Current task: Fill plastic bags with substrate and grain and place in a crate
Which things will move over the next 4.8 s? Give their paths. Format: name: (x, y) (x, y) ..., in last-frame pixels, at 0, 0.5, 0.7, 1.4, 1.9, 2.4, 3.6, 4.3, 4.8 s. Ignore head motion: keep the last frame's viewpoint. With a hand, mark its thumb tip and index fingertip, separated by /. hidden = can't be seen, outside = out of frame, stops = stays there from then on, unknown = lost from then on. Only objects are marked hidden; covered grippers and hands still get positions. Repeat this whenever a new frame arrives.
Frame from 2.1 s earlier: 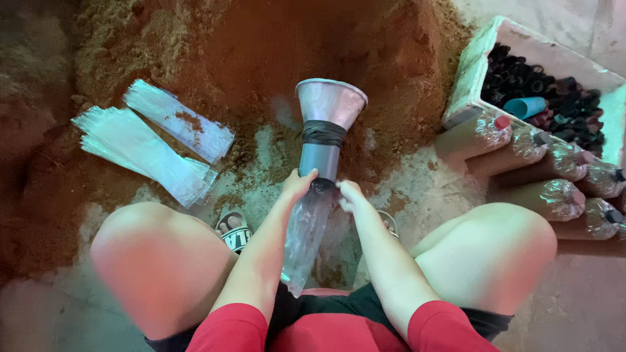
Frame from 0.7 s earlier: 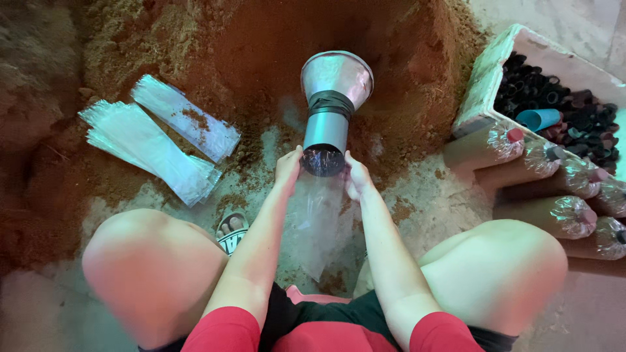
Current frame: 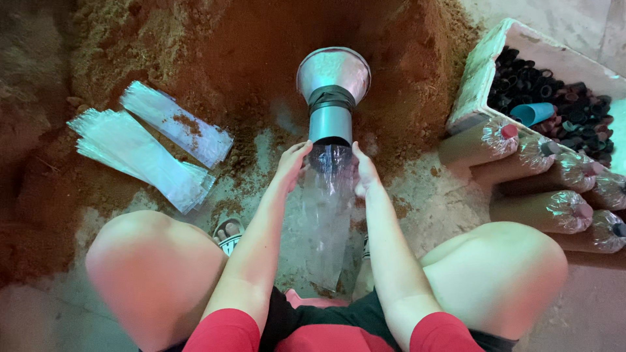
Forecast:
metal funnel with taped pipe spout: (332, 98) (330, 94) (329, 93) (332, 98) (334, 97) (336, 97) (328, 130) (342, 108) (339, 106)
clear plastic bag: (328, 215) (325, 212) (326, 211) (340, 225) (344, 222) (342, 217) (329, 232) (327, 219) (327, 218)
left hand: (314, 138)/(309, 143) (312, 127)/(307, 137) (314, 124)/(307, 132) (322, 132)/(312, 145) (318, 120)/(314, 114) (323, 124)/(320, 111) (314, 168)/(303, 171) (322, 155)/(318, 152) (322, 145)/(316, 142)
right hand: (352, 139)/(340, 156) (351, 133)/(339, 151) (352, 132)/(341, 149) (351, 133)/(350, 159) (357, 125)/(349, 153) (362, 127)/(350, 151) (337, 171)/(343, 173) (359, 152)/(350, 163) (357, 154)/(350, 161)

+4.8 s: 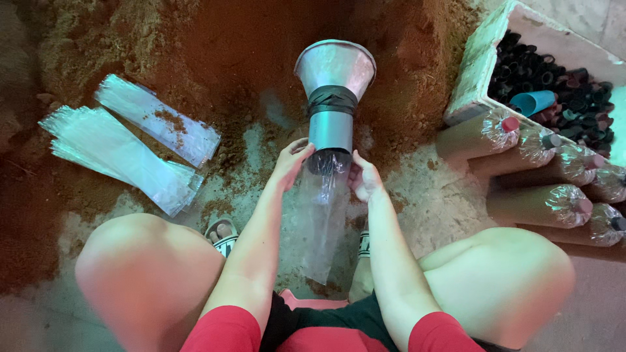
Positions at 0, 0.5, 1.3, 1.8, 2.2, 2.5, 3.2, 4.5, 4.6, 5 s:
metal funnel with taped pipe spout: (333, 99) (332, 96) (331, 86) (329, 86) (328, 88) (327, 89) (328, 95) (313, 161) (313, 160) (306, 128)
clear plastic bag: (322, 217) (326, 215) (334, 210) (323, 208) (320, 210) (318, 211) (317, 223) (322, 257) (322, 256) (317, 229)
left hand: (315, 142)/(309, 138) (319, 139)/(307, 133) (320, 130)/(329, 110) (315, 126)/(324, 112) (319, 128)/(321, 115) (322, 131)/(318, 114) (328, 136)/(308, 118) (326, 211)/(292, 184) (327, 211)/(292, 180) (314, 175)/(286, 154)
right hand: (352, 149)/(345, 157) (353, 145)/(346, 153) (353, 133)/(348, 143) (349, 132)/(343, 140) (344, 133)/(339, 142) (342, 130)/(338, 140) (329, 138)/(337, 145) (314, 195)/(337, 197) (301, 199)/(335, 188) (296, 171)/(326, 158)

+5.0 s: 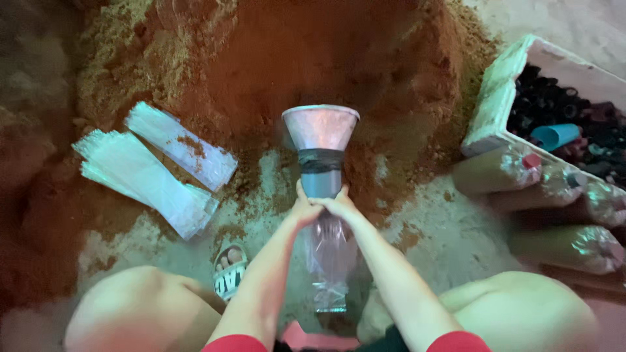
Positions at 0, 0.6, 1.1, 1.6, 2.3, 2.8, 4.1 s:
metal funnel with taped pipe spout: (321, 156) (313, 119) (313, 98) (299, 100) (289, 80) (309, 81) (330, 108)
clear plastic bag: (329, 259) (327, 219) (328, 193) (326, 187) (319, 172) (320, 187) hidden
left hand: (327, 204)/(300, 181) (323, 161)/(297, 141) (324, 141)/(296, 123) (317, 141)/(282, 120) (308, 128)/(271, 101) (318, 143)/(273, 107) (327, 186)/(299, 144)
right hand: (309, 199)/(339, 186) (302, 154)/(330, 137) (305, 138)/(329, 121) (295, 142)/(320, 116) (289, 125)/(313, 94) (297, 150)/(336, 96) (311, 194)/(367, 137)

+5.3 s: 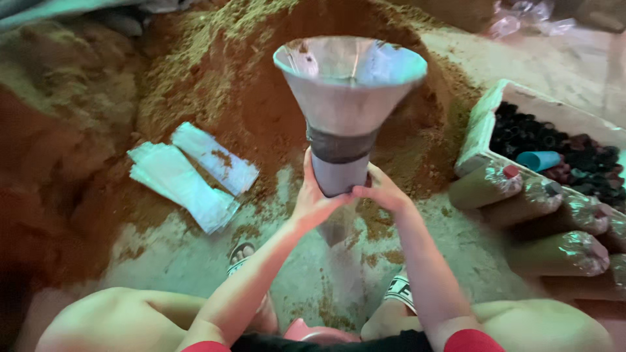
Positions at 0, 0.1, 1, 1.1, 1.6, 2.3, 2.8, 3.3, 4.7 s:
metal funnel with taped pipe spout: (344, 125) (331, 140) (307, 186) (318, 181) (405, 212) (401, 180) (400, 182) (395, 155) (409, 114)
clear plastic bag: (337, 225) (335, 236) (324, 249) (331, 248) (400, 283) (395, 252) (396, 259) (397, 234) (383, 196)
left hand: (355, 195)/(309, 146) (355, 197)/(304, 155) (328, 221)/(299, 220) (331, 213)/(310, 214) (416, 256)/(417, 272) (415, 217)/(384, 197) (417, 210)/(385, 192) (407, 179)/(380, 166) (399, 168)/(377, 119)
right hand: (347, 194)/(348, 159) (340, 192)/(344, 175) (321, 214)/(322, 234) (330, 212)/(332, 230) (417, 250)/(410, 263) (393, 198)/(410, 214) (404, 213)/(415, 212) (392, 181)/(407, 180) (386, 162)/(418, 134)

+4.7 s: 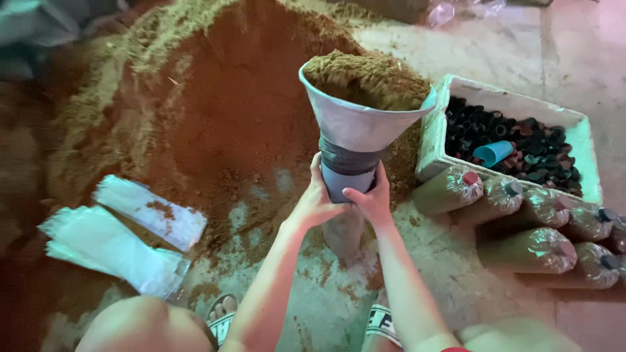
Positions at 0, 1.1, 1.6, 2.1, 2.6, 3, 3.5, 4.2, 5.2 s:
metal funnel with taped pipe spout: (356, 139) (296, 157) (316, 164) (287, 163) (305, 167) (336, 140) (398, 120) (356, 204) (337, 141)
clear plastic bag: (344, 235) hidden (304, 245) (301, 245) (304, 245) (303, 232) (305, 220) stops
left hand: (355, 207)/(323, 152) (299, 236)/(249, 187) (309, 239)/(269, 186) (298, 242)/(256, 191) (311, 238)/(265, 188) (306, 237)/(267, 186) (306, 237)/(275, 187) (255, 203)/(270, 194) (251, 196)/(270, 191)
right hand: (342, 192)/(371, 155) (295, 232)/(314, 175) (303, 232)/(314, 188) (283, 235)/(317, 176) (292, 233)/(316, 188) (303, 211)/(334, 158) (349, 173)/(385, 143) (343, 234)/(362, 219) (324, 174)/(350, 152)

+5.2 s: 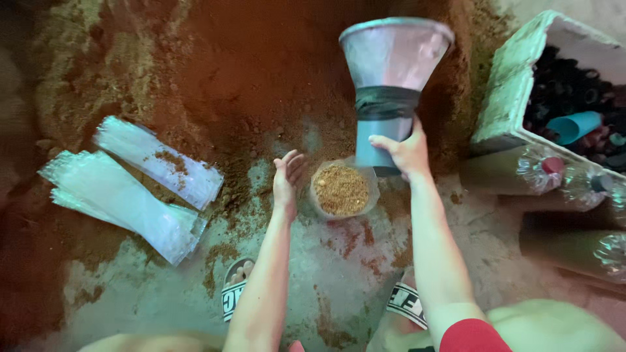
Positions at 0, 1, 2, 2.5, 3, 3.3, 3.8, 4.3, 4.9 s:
metal funnel with taped pipe spout: (388, 98) (372, 111) (392, 113) (393, 124) (502, 64) (403, 125) (386, 151) stops
clear plastic bag: (342, 193) (335, 204) (339, 235) (334, 242) (340, 209) (340, 209) (340, 209) (340, 209) (337, 199)
left hand: (275, 158)/(296, 150) (312, 181)/(312, 175) (347, 192)/(321, 140) (347, 201)/(321, 144) (307, 169)/(311, 153) (323, 174)/(314, 155) (345, 155)/(340, 132) (317, 187)/(309, 185) (313, 171)/(289, 192)
right hand: (366, 140)/(401, 113) (332, 187)/(381, 119) (349, 190)/(399, 122) (348, 195)/(398, 129) (420, 125)/(460, 100) (375, 160)/(409, 138) (384, 151)/(402, 133) (415, 177)/(410, 170) (375, 182)/(378, 184)

